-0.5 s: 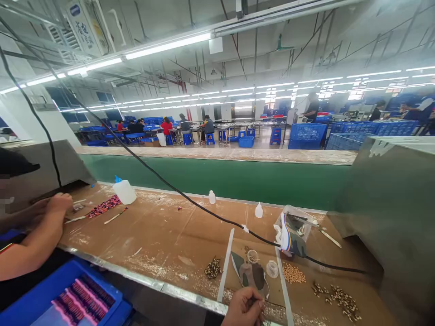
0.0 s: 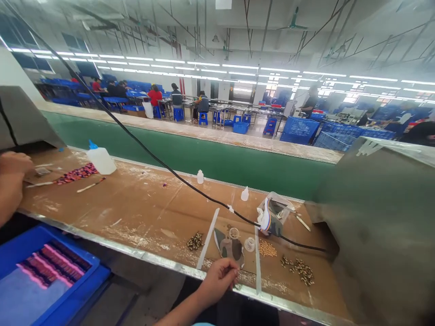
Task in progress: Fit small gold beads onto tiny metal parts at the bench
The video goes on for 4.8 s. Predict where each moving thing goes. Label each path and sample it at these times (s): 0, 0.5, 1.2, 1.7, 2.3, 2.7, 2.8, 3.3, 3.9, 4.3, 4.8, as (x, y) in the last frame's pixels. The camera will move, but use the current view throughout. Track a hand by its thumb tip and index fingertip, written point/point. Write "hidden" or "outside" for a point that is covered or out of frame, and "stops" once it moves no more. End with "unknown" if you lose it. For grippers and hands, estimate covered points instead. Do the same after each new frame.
tiny gold metal part: (239, 270) (238, 268) (239, 261) (238, 260) (239, 263) (239, 263) (238, 263) (239, 264) (239, 263) (239, 263) (212, 248)
left hand: (243, 270)/(239, 275) (240, 271)/(238, 275) (240, 261)/(237, 265) (237, 259)/(237, 264) (235, 266)/(240, 269) (235, 266)/(240, 270) (235, 266)/(240, 270) (236, 267)/(242, 267) (235, 266)/(241, 268) (235, 266)/(241, 267) (211, 253)/(217, 252)

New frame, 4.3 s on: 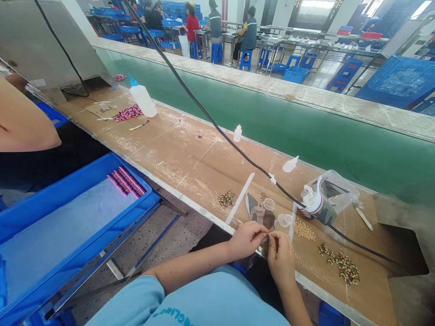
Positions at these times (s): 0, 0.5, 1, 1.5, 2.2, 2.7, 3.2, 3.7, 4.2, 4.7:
tiny gold metal part: (268, 234) (241, 211) hidden hidden hidden hidden hidden hidden hidden hidden
left hand: (263, 234)/(270, 237) (240, 215)/(246, 216) (231, 199)/(233, 203) (271, 224)/(269, 224) (271, 228)/(268, 227) stops
right hand: (271, 237)/(267, 236) (273, 237)/(271, 237) (276, 234)/(274, 237) (286, 231)/(283, 235) (294, 219)/(294, 223) (294, 219)/(292, 224) (296, 220)/(292, 225) (290, 226)/(288, 228) (274, 231)/(273, 236) (273, 231)/(271, 235)

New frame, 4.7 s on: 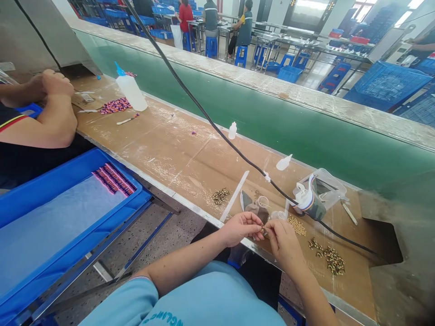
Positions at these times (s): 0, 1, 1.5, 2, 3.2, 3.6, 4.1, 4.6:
tiny gold metal part: (263, 227) (265, 231) (264, 233) (250, 221) (248, 210) stops
left hand: (265, 228)/(260, 225) (263, 232)/(262, 232) (261, 234)/(262, 237) (249, 222)/(249, 223) (245, 214)/(250, 217) (245, 214)/(249, 217) (243, 213)/(247, 215) (245, 213)/(246, 214)
right hand: (267, 228)/(265, 232) (267, 234)/(264, 234) (268, 237)/(265, 237) (267, 238)/(266, 232) (256, 220)/(248, 211) (256, 220)/(248, 211) (256, 219)/(250, 212) (257, 218)/(254, 211)

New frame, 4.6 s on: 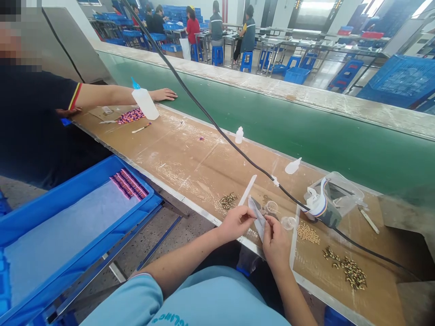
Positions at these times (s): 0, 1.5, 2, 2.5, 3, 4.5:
right hand: (267, 223)/(263, 216) (260, 219)/(259, 220) (258, 218)/(259, 219) (260, 218)/(260, 220) (258, 217)/(259, 219) (262, 223)/(260, 223)

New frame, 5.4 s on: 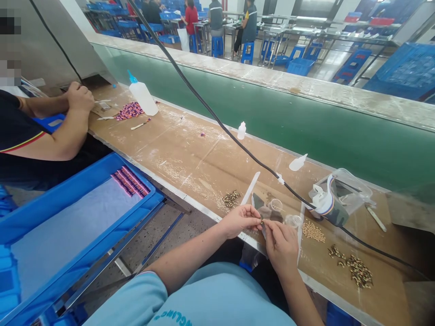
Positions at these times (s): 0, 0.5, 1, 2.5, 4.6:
tiny gold metal part: (262, 220) (262, 220) (262, 221) (266, 230) (269, 232)
left hand: (265, 221)/(258, 218) (265, 221)/(258, 218) (265, 222)/(258, 219) (267, 232)/(263, 231) (270, 244)/(265, 233)
right hand: (266, 226)/(262, 221) (266, 230)/(260, 223) (268, 227)/(264, 223) (271, 235)/(267, 235) (272, 239)/(268, 233)

